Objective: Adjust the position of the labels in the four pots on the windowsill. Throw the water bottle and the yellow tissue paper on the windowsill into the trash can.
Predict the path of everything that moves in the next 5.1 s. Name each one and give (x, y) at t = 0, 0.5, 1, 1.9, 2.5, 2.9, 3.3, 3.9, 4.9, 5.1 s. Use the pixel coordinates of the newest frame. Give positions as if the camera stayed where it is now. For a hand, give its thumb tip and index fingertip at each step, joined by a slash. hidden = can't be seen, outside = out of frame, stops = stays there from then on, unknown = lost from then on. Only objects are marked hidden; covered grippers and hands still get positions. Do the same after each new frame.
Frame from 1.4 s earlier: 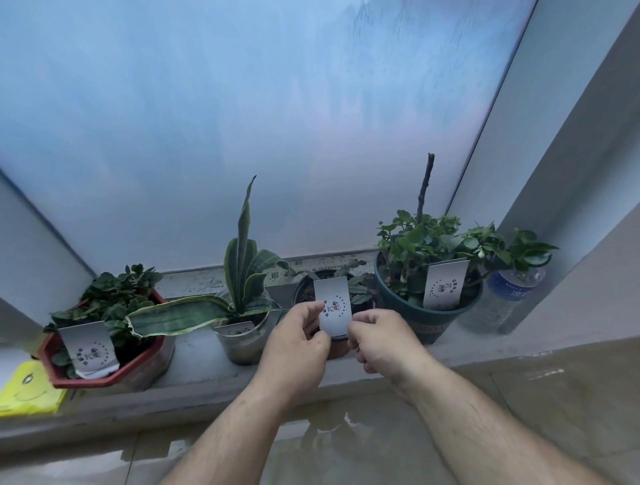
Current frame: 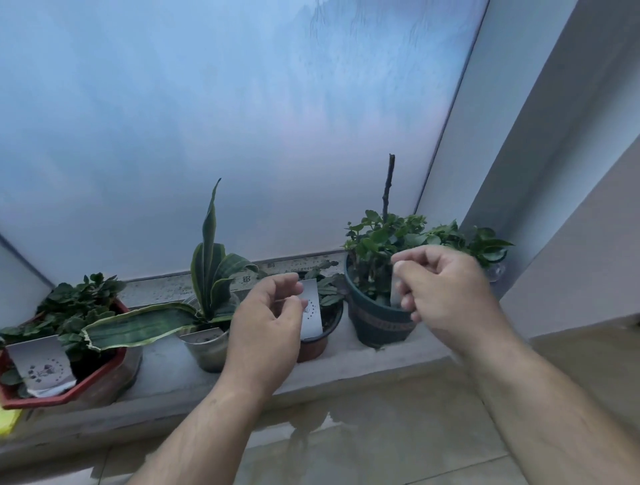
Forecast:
white printed plant label: (396, 287) (425, 280) (423, 281) (410, 282) (410, 282) (410, 282) hidden hidden hidden hidden
clear water bottle with blue cap: (495, 269) (495, 269) (495, 269) (495, 269) (474, 289) (494, 311) (264, 384) outside outside outside
yellow smiley tissue pack: (7, 420) (7, 420) (7, 420) (7, 420) (7, 420) (7, 420) (7, 420) (7, 420) (7, 420) (0, 402)
left hand: (292, 296)/(301, 278) (404, 324)/(405, 272) (401, 322)/(394, 271) (385, 296)/(397, 275) (391, 308)/(406, 291) (352, 276)/(362, 260) (196, 298)/(204, 280) unknown
right hand: (396, 264)/(389, 265) (433, 287)/(426, 267) (439, 292)/(424, 270) (520, 247)/(517, 241) (482, 269)/(478, 248) (490, 263)/(500, 247) (254, 361)/(264, 309) outside outside outside/(22, 422)

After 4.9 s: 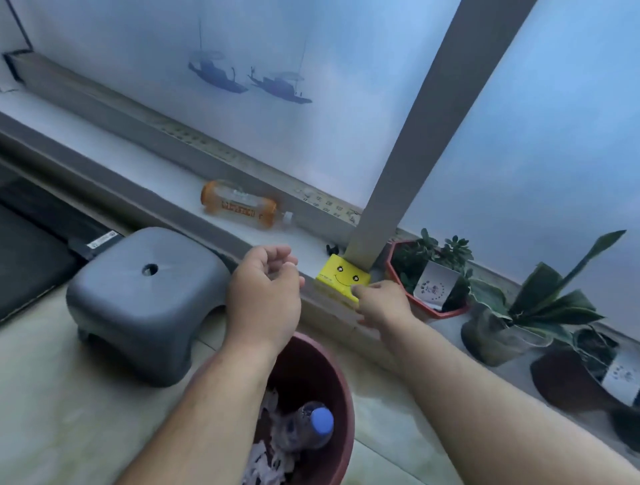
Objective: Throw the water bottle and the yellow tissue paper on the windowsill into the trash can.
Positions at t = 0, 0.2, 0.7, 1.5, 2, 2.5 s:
yellow smiley tissue pack: (343, 278) (342, 277) (325, 277) (256, 429) stops
dark red trash can: (295, 415) (295, 415) (295, 415) (295, 415) (279, 408) (324, 341)
left hand: (284, 265)/(292, 250) (293, 273)/(300, 262) (277, 268)/(280, 255) (220, 353)/(223, 338) (216, 349)/(221, 355) (268, 296)/(276, 298)
right hand: (353, 289)/(359, 295) (350, 288)/(351, 299) (338, 280)/(340, 289) (362, 383)/(361, 379) (366, 398)/(360, 426) (392, 345)/(385, 360)

